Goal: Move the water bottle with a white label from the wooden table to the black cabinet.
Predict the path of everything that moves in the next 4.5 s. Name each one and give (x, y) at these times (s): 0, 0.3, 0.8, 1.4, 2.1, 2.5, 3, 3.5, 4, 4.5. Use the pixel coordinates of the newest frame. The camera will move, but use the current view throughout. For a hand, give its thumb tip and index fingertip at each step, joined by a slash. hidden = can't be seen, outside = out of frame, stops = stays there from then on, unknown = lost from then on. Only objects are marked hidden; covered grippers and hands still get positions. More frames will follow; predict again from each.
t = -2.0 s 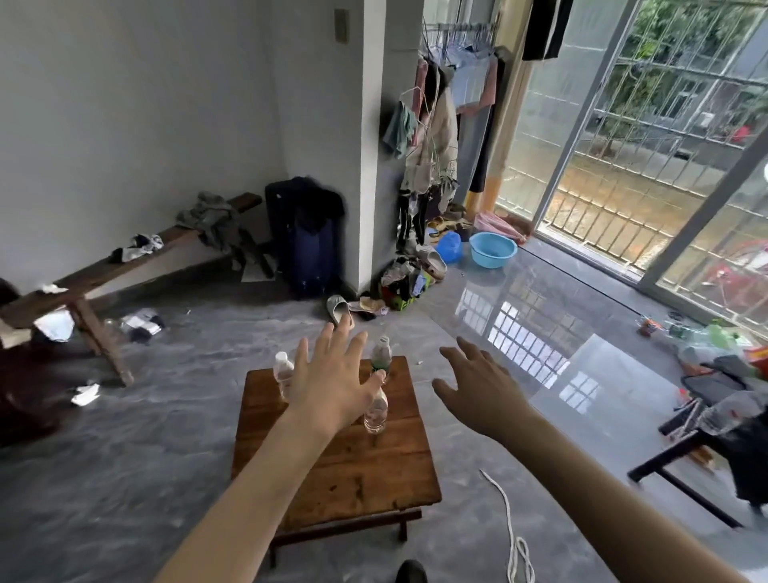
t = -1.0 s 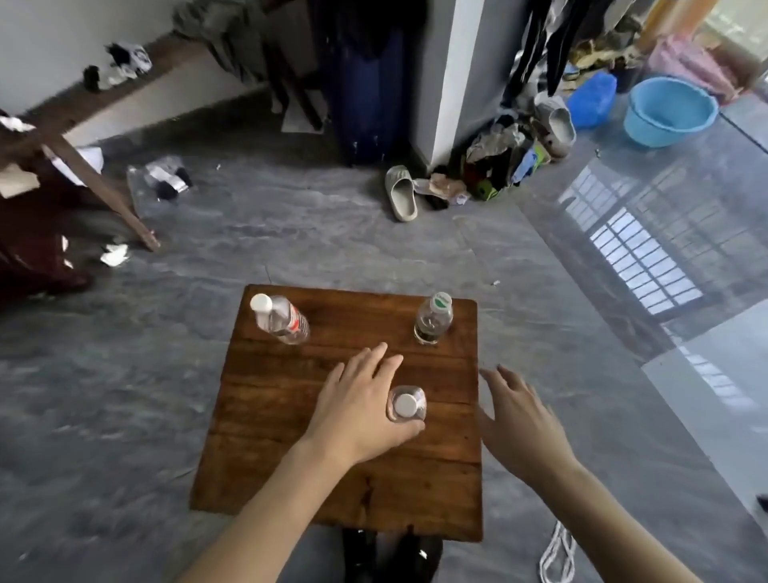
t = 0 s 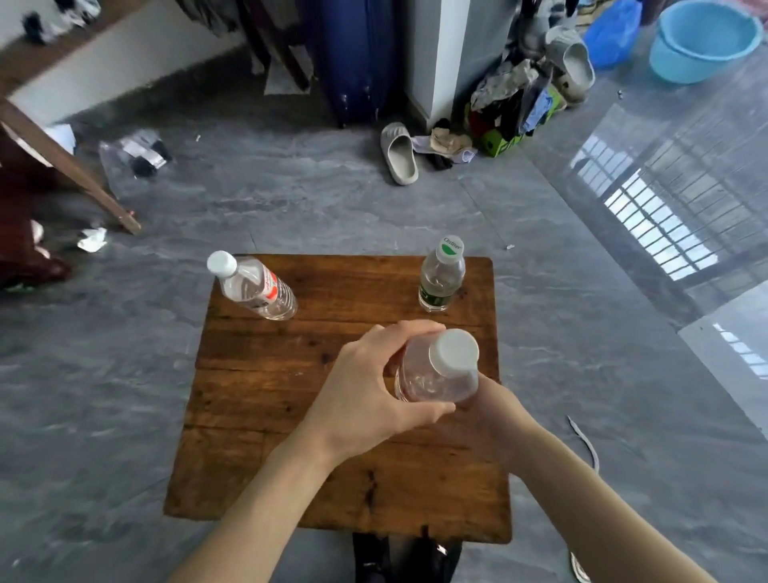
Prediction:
white-label water bottle with white cap: (437, 369) (514, 280) hidden hidden hidden hidden hidden hidden hidden hidden
left hand: (453, 410)/(443, 326) (569, 360)/(539, 165) unknown
right hand: (448, 379)/(432, 379) (528, 332)/(478, 354) unknown

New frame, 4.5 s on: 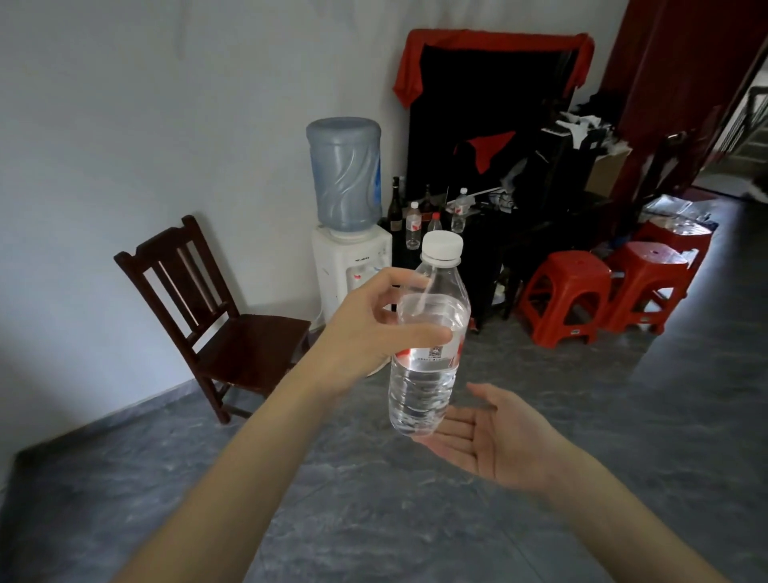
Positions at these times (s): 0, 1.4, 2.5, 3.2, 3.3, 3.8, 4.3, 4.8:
white-label water bottle with white cap: (428, 335) (440, 199) (468, 161) (446, 158) (443, 163) (438, 186) (432, 210) (437, 214)
left hand: (443, 339)/(430, 290) (445, 182)/(445, 174) (472, 151)/(469, 142) (450, 147)/(444, 142) (448, 153)/(441, 146) (446, 176)/(435, 171) (440, 200)/(429, 196) (441, 206)/(433, 200)
right hand: (461, 387)/(420, 419) (451, 235)/(429, 247) (477, 188)/(463, 197) (458, 180)/(447, 187) (457, 182)/(447, 189) (446, 203)/(442, 206) (441, 222)/(437, 231) (441, 222)/(437, 227)

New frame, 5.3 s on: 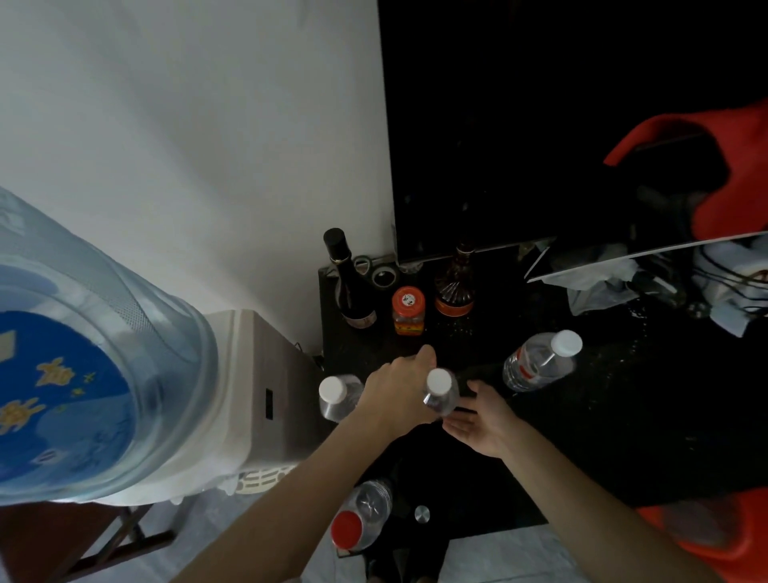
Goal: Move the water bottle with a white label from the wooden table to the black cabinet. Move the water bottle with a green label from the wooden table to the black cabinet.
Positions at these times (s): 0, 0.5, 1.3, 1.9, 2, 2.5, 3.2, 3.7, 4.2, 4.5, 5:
white-label water bottle with white cap: (440, 392) (423, 399) (423, 399) (423, 399) (423, 399) hidden hidden hidden hidden hidden hidden
left hand: (441, 409)/(432, 371) (406, 378)/(399, 316) outside/(153, 532) outside outside unknown
right hand: (466, 383)/(445, 403) (457, 364)/(462, 346) outside/(286, 513) outside outside unknown

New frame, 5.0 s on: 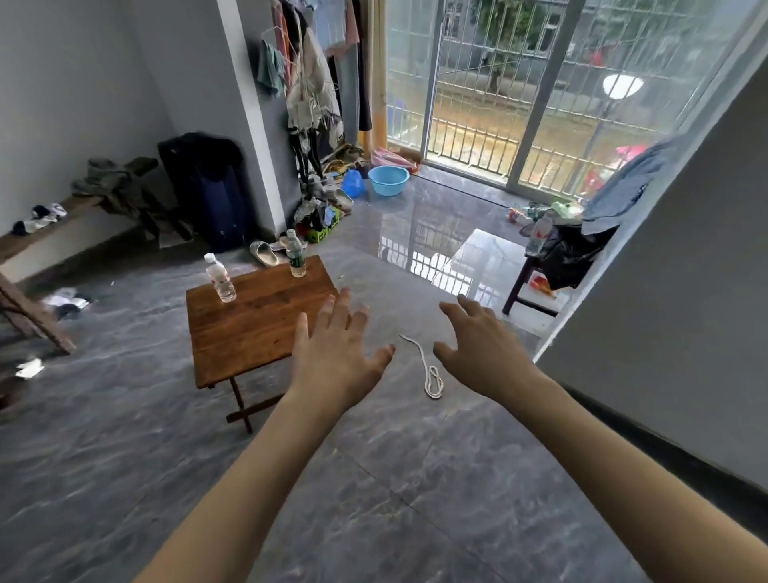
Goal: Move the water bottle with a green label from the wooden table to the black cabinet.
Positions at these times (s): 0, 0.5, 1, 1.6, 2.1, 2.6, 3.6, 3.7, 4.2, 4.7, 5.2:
left hand: (391, 337)/(364, 296) (427, 254)/(406, 228) (457, 196)/(435, 179) (433, 146)/(415, 134) (413, 131)/(396, 122) (394, 115)/(373, 111) (304, 147)/(278, 147) (299, 152)/(273, 152) (289, 174)/(268, 181) (299, 209)/(280, 220) (310, 243)/(292, 259)
right hand: (436, 343)/(444, 301) (462, 258)/(466, 233) (479, 200)/(478, 185) (450, 143)/(447, 132) (426, 128)/(422, 122) (403, 111)/(397, 110) (307, 126)/(293, 127) (300, 129)/(285, 131) (278, 155)/(266, 162) (287, 197)/(278, 205) (302, 238)/(295, 245)

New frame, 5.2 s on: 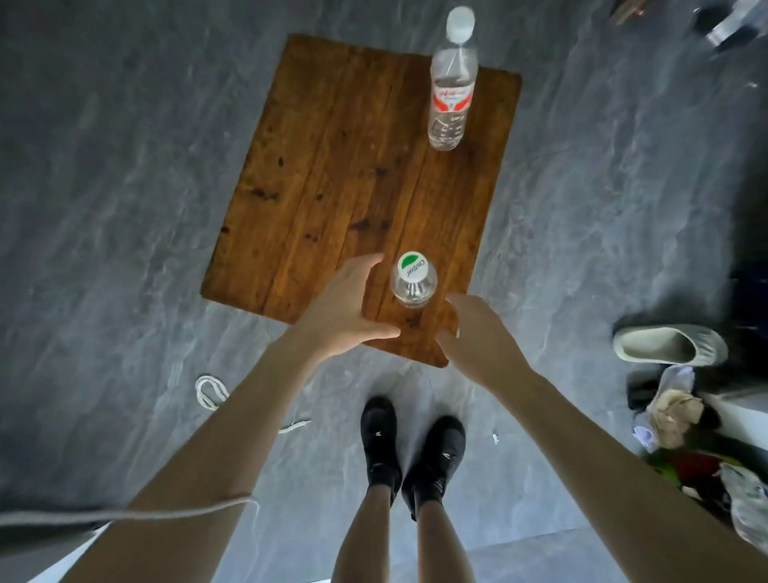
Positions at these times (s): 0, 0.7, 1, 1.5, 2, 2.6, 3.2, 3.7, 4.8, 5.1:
green-label water bottle: (413, 279) (419, 260) (522, 124) hidden hidden hidden hidden hidden hidden hidden
left hand: (400, 333)/(382, 255) (430, 302)/(414, 235) (567, 207)/(546, 56) unknown
right hand: (445, 327)/(445, 304) (440, 286)/(419, 289) (536, 234)/(471, 245) unknown

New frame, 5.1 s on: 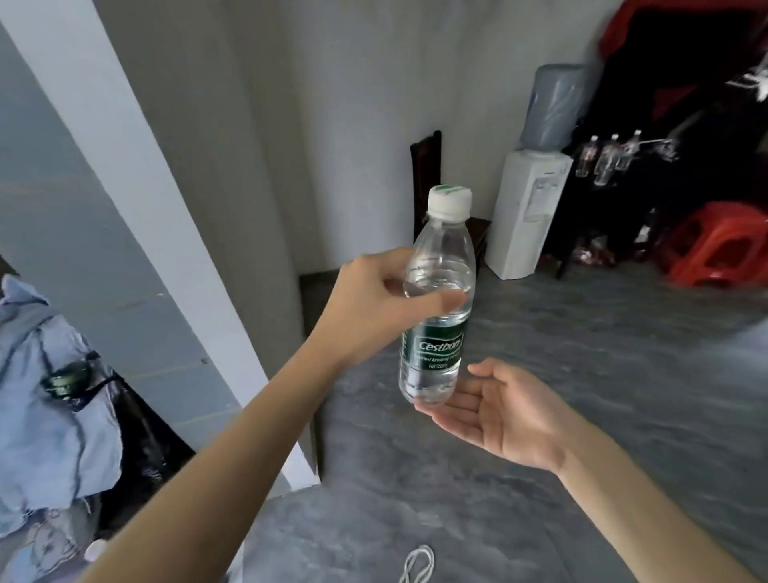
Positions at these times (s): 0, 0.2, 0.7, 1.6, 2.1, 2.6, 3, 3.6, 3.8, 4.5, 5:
green-label water bottle: (437, 298) (470, 278) (489, 204) (588, 151) (638, 126) (640, 112) (648, 107) (674, 96) (674, 97) (658, 83) (660, 93)
left hand: (461, 297)/(448, 279) (496, 277)/(483, 257) (503, 200)/(500, 188) (605, 141)/(602, 135) (652, 116)/(650, 110) (648, 108)/(650, 99) (658, 101)/(657, 95) (682, 91)/(680, 85) (682, 92)/(678, 89) (664, 79)/(663, 76) (666, 89)/(661, 88)
right hand: (461, 374)/(419, 387) (485, 351)/(445, 365) (497, 269)/(466, 278) (584, 204)/(557, 211) (634, 176)/(607, 188) (641, 153)/(618, 163) (649, 146)/(628, 154) (673, 132)/(654, 141) (675, 129)/(655, 139) (660, 114)/(645, 118) (660, 122)/(649, 122)

